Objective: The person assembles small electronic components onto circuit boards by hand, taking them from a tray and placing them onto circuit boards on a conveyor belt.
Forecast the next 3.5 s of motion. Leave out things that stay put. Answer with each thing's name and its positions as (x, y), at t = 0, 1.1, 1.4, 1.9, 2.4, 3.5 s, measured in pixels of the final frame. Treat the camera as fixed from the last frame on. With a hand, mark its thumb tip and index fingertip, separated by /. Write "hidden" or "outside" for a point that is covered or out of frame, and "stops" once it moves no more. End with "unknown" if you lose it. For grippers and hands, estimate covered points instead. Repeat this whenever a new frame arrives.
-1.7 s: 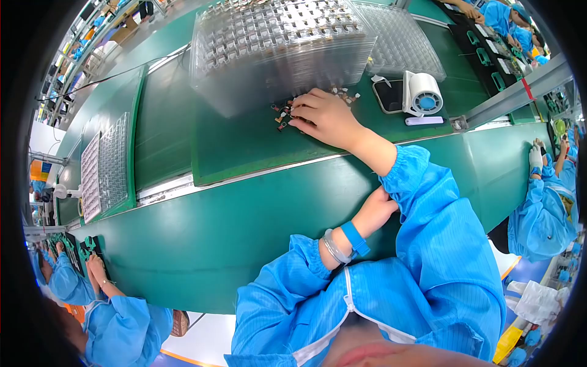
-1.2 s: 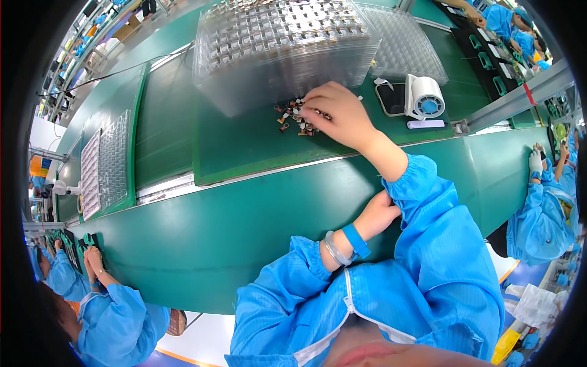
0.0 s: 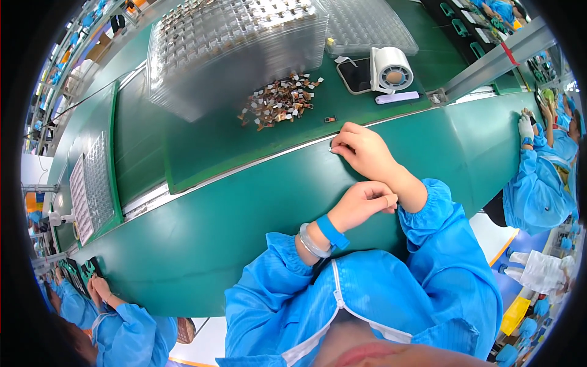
right hand: (335, 150)/(337, 146) (435, 54)/(433, 43) (428, 55)/(425, 52) (419, 71)/(420, 69) (423, 45)/(419, 28) (282, 138)/(283, 93)

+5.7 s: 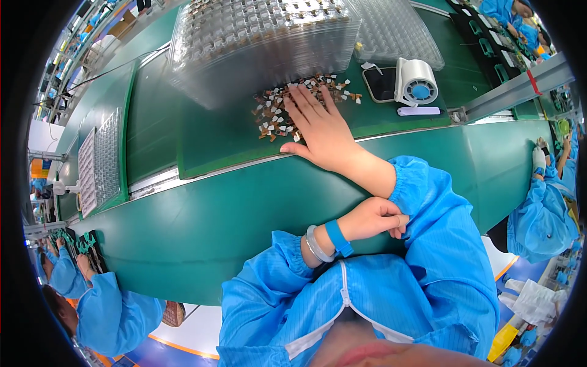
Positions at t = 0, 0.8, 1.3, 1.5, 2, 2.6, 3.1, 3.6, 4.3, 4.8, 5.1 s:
black foam tray: hidden hidden hidden hidden hidden (137, 248) (137, 248) (137, 248) (137, 248) (160, 259) (240, 248)
circuit board with green housing: hidden hidden hidden hidden hidden hidden (115, 250) (115, 250) (115, 250) (138, 270) (196, 274)
circuit board with green housing: hidden hidden hidden hidden hidden hidden (126, 248) (126, 248) (126, 248) (150, 263) (225, 260)
circuit board with green housing: hidden hidden hidden hidden hidden hidden (143, 237) (143, 237) (143, 237) (167, 230) (278, 225)
right hand: (283, 150)/(288, 101) (289, 134)/(309, 84) (288, 133)/(309, 81) (288, 133)/(309, 81) (285, 131)/(303, 79) (271, 151)/(268, 102) unknown

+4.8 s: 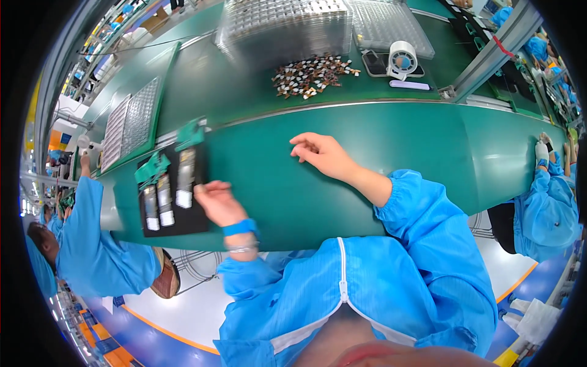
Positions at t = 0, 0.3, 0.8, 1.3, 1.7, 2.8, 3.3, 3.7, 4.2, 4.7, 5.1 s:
black foam tray: (172, 195) (248, 191) (331, 167) (324, 177) stops
circuit board with green housing: (149, 199) (203, 199) (288, 171) (285, 158) (283, 141) (278, 142) (278, 143) (278, 145) (279, 149) (272, 160) (270, 149)
circuit board with green housing: (163, 191) (232, 190) (329, 165) (326, 159) stops
circuit board with green housing: (187, 165) (284, 164) (386, 147) (368, 154) (358, 140) stops
small flex-cable component: hidden hidden hidden hidden (334, 83) (280, 126) (279, 126) (279, 132) (278, 134) (272, 138) hidden
left hand: (196, 187)/(209, 184) (372, 238)/(377, 236) (280, 177)/(261, 170) (285, 152)/(273, 147) (281, 138)/(275, 128) (286, 145)/(279, 134) unknown
right hand: (296, 153)/(292, 143) (299, 157)/(302, 141) (398, 136)/(402, 117) (385, 147)/(381, 121) (339, 83)/(340, 80) (291, 126)/(281, 119) (290, 127)/(280, 120) (291, 139)/(276, 121) (291, 113)/(291, 105) (319, 100)/(313, 93) (317, 98)/(317, 95)

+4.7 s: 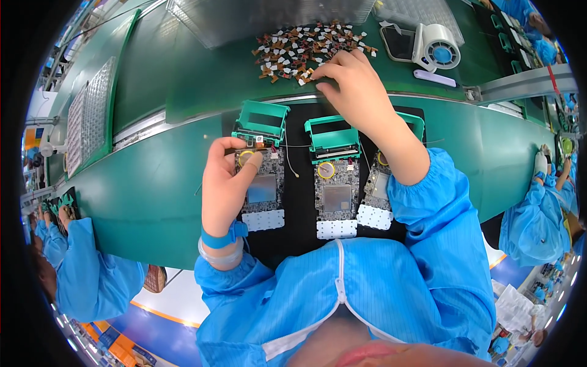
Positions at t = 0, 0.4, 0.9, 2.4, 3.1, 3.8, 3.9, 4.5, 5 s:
circuit board with green housing: (336, 178) (336, 178) (328, 166) (322, 167) (322, 169) (322, 162) (318, 168) (318, 160) (318, 160)
small flex-cable component: hidden (314, 82) (329, 100) (324, 147) (323, 154) (318, 139) (318, 145) hidden hidden
left hand: (259, 158)/(252, 149) (338, 189)/(308, 179) (328, 168)/(316, 147) (326, 167)/(316, 146) (322, 163)/(315, 153) (315, 158)/(301, 142) (311, 160)/(300, 148) (290, 144)/(284, 140) (383, 184)/(371, 161)
right hand: (325, 85)/(318, 74) (322, 82)/(323, 77) (340, 112)/(331, 98) (338, 147)/(328, 140) (337, 163)/(321, 141) (343, 126)/(335, 109) (338, 104)/(331, 93) (306, 88)/(304, 82) (382, 102)/(381, 94)

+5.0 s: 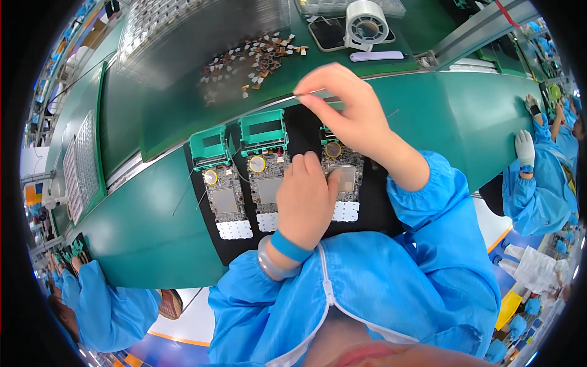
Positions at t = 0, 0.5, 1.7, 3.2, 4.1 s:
circuit board with green housing: (343, 167) (337, 160) (325, 160) stops
small flex-cable component: (297, 95) (335, 96) (325, 143) stops
left hand: (340, 178)/(322, 158) (341, 167)/(325, 147) (332, 162)/(318, 146) stops
right hand: (306, 99)/(301, 92) (346, 104)/(340, 97) (337, 140)/(330, 137) (369, 55)/(387, 16) (370, 47)/(378, 19)

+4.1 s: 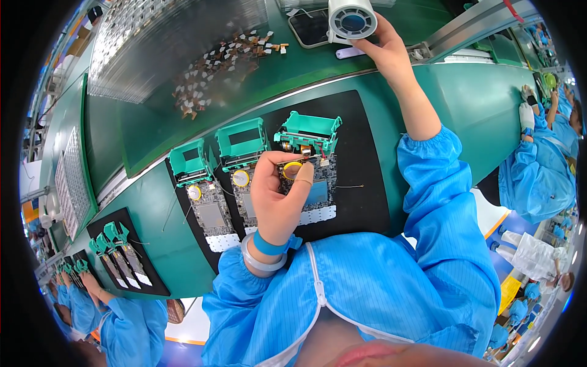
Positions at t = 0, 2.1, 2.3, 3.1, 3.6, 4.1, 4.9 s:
black foam tray: (282, 176) (282, 176) (282, 176) (282, 176) (282, 176) (280, 183) (368, 176)
circuit board with green housing: (205, 196) (205, 196) (205, 196) (205, 196) (205, 196) (211, 197) (341, 153)
circuit board with green housing: (244, 177) (244, 177) (244, 177) (244, 177) (244, 177) (260, 183) (392, 160)
circuit board with green housing: (309, 170) (334, 172) (334, 173) (334, 173) (333, 173) (337, 172) (446, 161)
left hand: (310, 170)/(297, 157) (334, 182)/(329, 159) (334, 182)/(329, 159) (335, 182)/(329, 160) (324, 184)/(315, 157) (186, 194)/(184, 200) (263, 178)/(270, 163)
right hand: (353, 40)/(361, 9) (350, 41)/outside (353, 42)/outside (353, 41)/outside (351, 41)/outside (378, 42)/(387, 4) (328, 234)/(300, 227)

